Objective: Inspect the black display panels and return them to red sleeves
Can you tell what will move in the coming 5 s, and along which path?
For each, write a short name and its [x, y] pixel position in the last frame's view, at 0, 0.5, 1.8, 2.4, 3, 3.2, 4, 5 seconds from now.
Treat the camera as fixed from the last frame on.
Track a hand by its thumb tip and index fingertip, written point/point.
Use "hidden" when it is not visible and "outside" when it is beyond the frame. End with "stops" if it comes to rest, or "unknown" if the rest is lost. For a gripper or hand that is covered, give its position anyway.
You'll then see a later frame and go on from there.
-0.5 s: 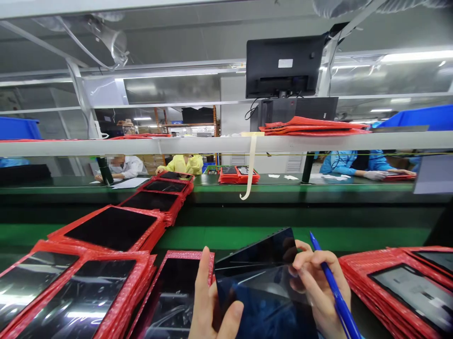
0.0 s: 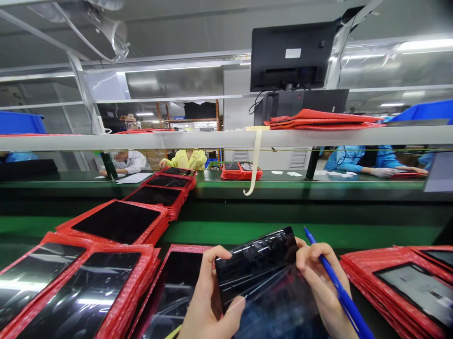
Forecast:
blue pen: [338, 285] [332, 281] [341, 270] [343, 291] [357, 299] [349, 295] [298, 300] [316, 282]
black display panel with clear film: [265, 292] [264, 292] [264, 298] [267, 288] [259, 302] [259, 298] [260, 327] [257, 330]
red bubble-wrap sleeve: [306, 281] [306, 281] [306, 281] [306, 281] [306, 281] [306, 281] [306, 281] outside
left hand: [246, 289]/[230, 257] [258, 312]/[242, 253] [239, 276]/[231, 232] [216, 257]/[229, 239] [209, 260]/[213, 277] unknown
right hand: [302, 261]/[311, 259] [301, 262]/[310, 258] [298, 245]/[304, 245] [300, 265]/[319, 253] [301, 293]/[338, 297] [298, 286]/[332, 286] [281, 287]/[282, 277] [298, 265]/[296, 263]

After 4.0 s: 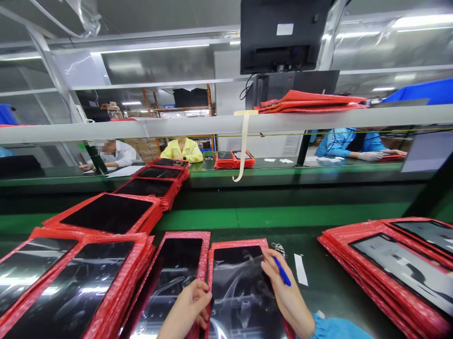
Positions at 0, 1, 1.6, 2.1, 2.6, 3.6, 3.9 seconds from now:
blue pen: [281, 270] [299, 255] [316, 280] [314, 303] [311, 330] [342, 278] [333, 264]
black display panel with clear film: [244, 294] [248, 299] [194, 282] [157, 271] stops
black display panel with clear film: hidden hidden [251, 302] [251, 302] [251, 302] [244, 266] [235, 252]
red bubble-wrap sleeve: [244, 297] [241, 299] [199, 284] [156, 269] stops
left hand: [213, 289]/[207, 290] [212, 279]/[210, 271] unknown
right hand: [266, 261]/[268, 252] [284, 242]/[282, 240] [292, 253]/[276, 256] unknown

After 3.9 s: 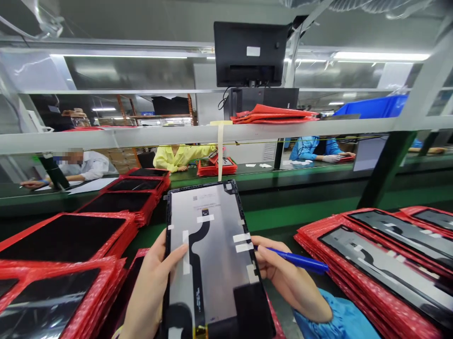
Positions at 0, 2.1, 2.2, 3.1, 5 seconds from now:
blue pen: [296, 259] hidden hidden [273, 256] [288, 293]
black display panel with clear film: [211, 262] hidden [221, 243] [224, 246] [188, 250]

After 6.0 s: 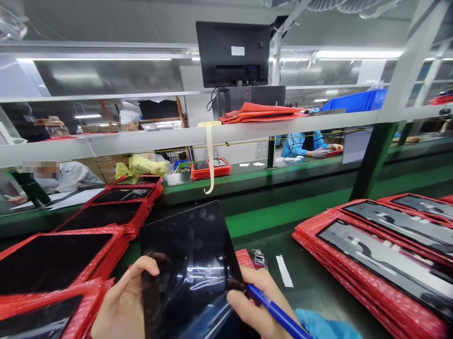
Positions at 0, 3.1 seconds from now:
blue pen: [276, 313] [277, 253]
black display panel with clear film: [191, 273] [220, 275]
left hand: [133, 265]/[144, 272] [195, 307]/[164, 256]
right hand: [226, 300]/[223, 276] [252, 238]/[258, 229]

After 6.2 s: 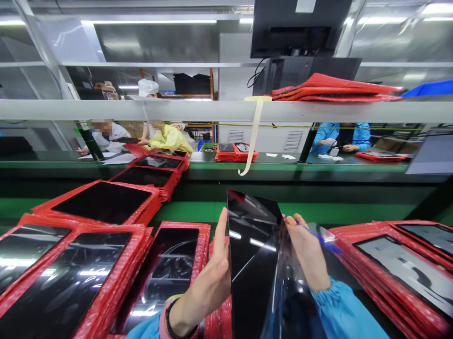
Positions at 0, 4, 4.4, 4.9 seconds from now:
blue pen: [326, 242] [299, 305] [313, 336] [302, 338]
black display panel with clear film: [255, 266] hidden [162, 272] [162, 272]
red bubble-wrap sleeve: [221, 311] hidden [193, 288] [193, 288]
right hand: [295, 216]/[290, 212] [281, 292]/[270, 283] [278, 307]/[270, 315] [272, 328]/outside

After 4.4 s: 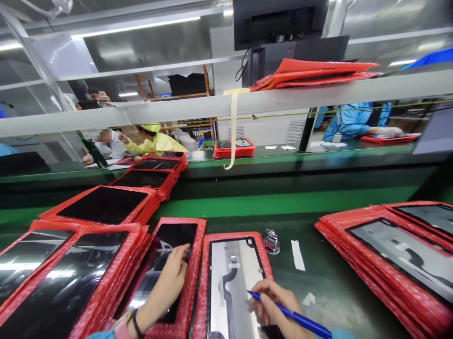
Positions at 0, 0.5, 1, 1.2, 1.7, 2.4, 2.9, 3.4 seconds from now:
blue pen: [292, 315] [285, 319] [290, 296] [307, 295] [328, 259] [241, 254] [242, 239] [237, 242]
black display panel with clear film: [235, 287] [235, 287] [239, 288] [241, 285] [231, 252] [183, 219] [191, 219] [190, 221]
left hand: [185, 263]/[188, 247] [207, 290]/[210, 272] [228, 286]/[228, 265] [229, 286]/[228, 256] [210, 223]/[207, 209] [179, 206]/[171, 192] [180, 206]/[171, 197] [179, 206]/[170, 198]
right hand: [259, 291]/[253, 299] [257, 311]/[271, 325] [255, 285]/[267, 306] [267, 272]/[272, 288] [282, 223]/[268, 225] [220, 255]/[243, 201] [226, 244]/[235, 204] [222, 246]/[234, 205]

